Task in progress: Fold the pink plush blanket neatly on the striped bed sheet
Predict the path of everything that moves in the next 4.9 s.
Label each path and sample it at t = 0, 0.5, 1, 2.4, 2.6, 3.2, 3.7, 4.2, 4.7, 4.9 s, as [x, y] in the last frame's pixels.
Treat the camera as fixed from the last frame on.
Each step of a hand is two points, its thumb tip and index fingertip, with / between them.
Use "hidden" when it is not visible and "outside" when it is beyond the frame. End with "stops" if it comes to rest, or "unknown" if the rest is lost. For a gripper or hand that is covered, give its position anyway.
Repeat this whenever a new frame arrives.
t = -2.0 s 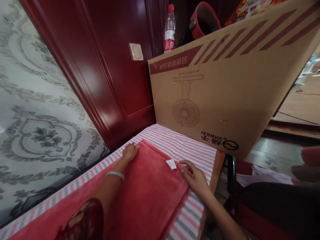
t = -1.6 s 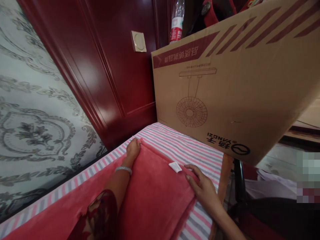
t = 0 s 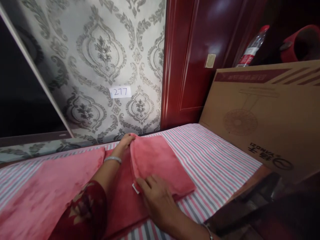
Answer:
pink plush blanket: [120, 187] [107, 194] [110, 199] [106, 191] [108, 191] [104, 197] [105, 192] [108, 184] [109, 184] [107, 192]
left hand: [137, 136]/[135, 138] [127, 146]/[125, 145] [129, 160]/[121, 151] [125, 157]/[118, 147] [126, 159]/[116, 151] [126, 193]/[120, 171] [159, 164]/[156, 149] [159, 153]/[155, 144] [162, 147]/[158, 140] [163, 146]/[158, 140]
right hand: [145, 195]/[136, 183] [132, 210]/[122, 197] [171, 205]/[168, 196] [187, 194]/[177, 174] [188, 193]/[179, 173] [188, 195]/[178, 174] [188, 195]/[176, 175] [187, 196]/[175, 178] [184, 197]/[175, 182] [186, 196]/[176, 183]

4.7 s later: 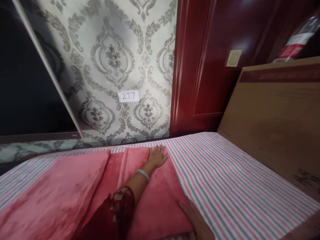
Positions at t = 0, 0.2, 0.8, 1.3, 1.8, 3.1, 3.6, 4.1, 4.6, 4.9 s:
pink plush blanket: [107, 190] [105, 198] [108, 198] [102, 205] [98, 206] [103, 204] [102, 209] [103, 207] [96, 210] [109, 206]
left hand: [168, 157]/[165, 148] [169, 156]/[165, 148] [148, 162]/[145, 153] [98, 198]/[98, 186] [87, 201]/[94, 191] [115, 230]/[120, 208] outside/[128, 213] outside/[84, 225] outside/[77, 222] outside/[96, 224]
right hand: [189, 226]/[178, 203] [191, 225]/[179, 205] [193, 226]/[181, 203] [201, 227]/[202, 199] [129, 209]/[123, 198] [126, 153]/[126, 148] [120, 163]/[121, 154] [108, 164]/[107, 160] unknown

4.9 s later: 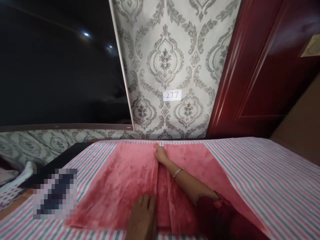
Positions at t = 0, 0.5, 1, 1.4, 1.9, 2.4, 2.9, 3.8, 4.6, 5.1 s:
left hand: [148, 211]/[155, 196] [138, 192]/[133, 173] [131, 172]/[129, 162] [130, 155]/[127, 148] [130, 154]/[127, 148] [129, 152]/[124, 148] [128, 152]/[125, 148] [167, 172]/[166, 166] [175, 172]/[171, 170] [171, 187]/[169, 167]
right hand: [157, 152]/[154, 145] [141, 158]/[145, 147] [135, 163]/[139, 151] [133, 170]/[137, 158] [142, 153]/[146, 145] [143, 154]/[148, 146] [141, 175]/[144, 160] [199, 169]/[198, 159] [199, 177]/[197, 164] [209, 190]/[206, 172]

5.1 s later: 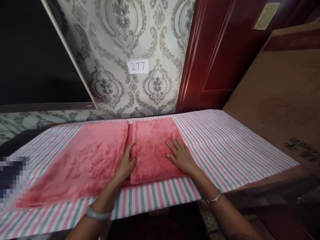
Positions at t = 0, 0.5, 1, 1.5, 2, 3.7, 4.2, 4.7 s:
pink plush blanket: [125, 155] [126, 154] [126, 156] [125, 158] [124, 159] [87, 168] [85, 166] [107, 153]
left hand: [135, 159]/[135, 143] [135, 165]/[132, 148] [168, 180]/[174, 158] [173, 172]/[170, 150] [168, 171]/[172, 152] [36, 177]/[41, 168] [60, 150]/[58, 152] [68, 146]/[75, 142]
right hand: [167, 155]/[167, 143] [185, 151]/[186, 142] [187, 152]/[186, 144] [183, 146]/[181, 138] [174, 127]/[170, 126] [116, 134]/[124, 128] [111, 142]/[116, 140] [126, 123]/[123, 116]

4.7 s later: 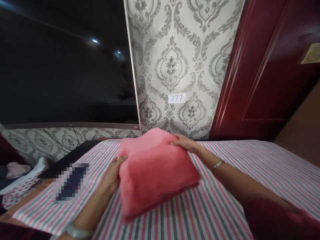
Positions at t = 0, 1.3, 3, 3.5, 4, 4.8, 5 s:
pink plush blanket: [155, 170] [191, 177] [194, 198] [197, 141] [186, 175] stops
left hand: [132, 158]/[132, 155] [157, 164]/[151, 165] unknown
right hand: [171, 144]/[167, 137] [239, 203]/[235, 182] [290, 211]/[265, 183] [272, 148]/[261, 130] [248, 190]/[240, 184] [255, 202]/[240, 190] [254, 205]/[237, 190]

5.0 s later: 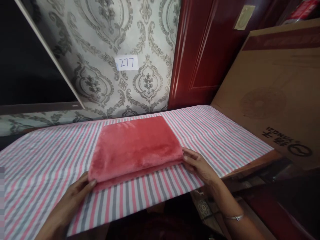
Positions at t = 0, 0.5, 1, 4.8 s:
left hand: [99, 178]/[101, 172] [95, 175]/[94, 180] [102, 183]/[96, 175] [103, 133]/[101, 141]
right hand: [183, 157]/[176, 149] [183, 151]/[184, 155] [181, 157]/[179, 152] [162, 128]/[165, 129]

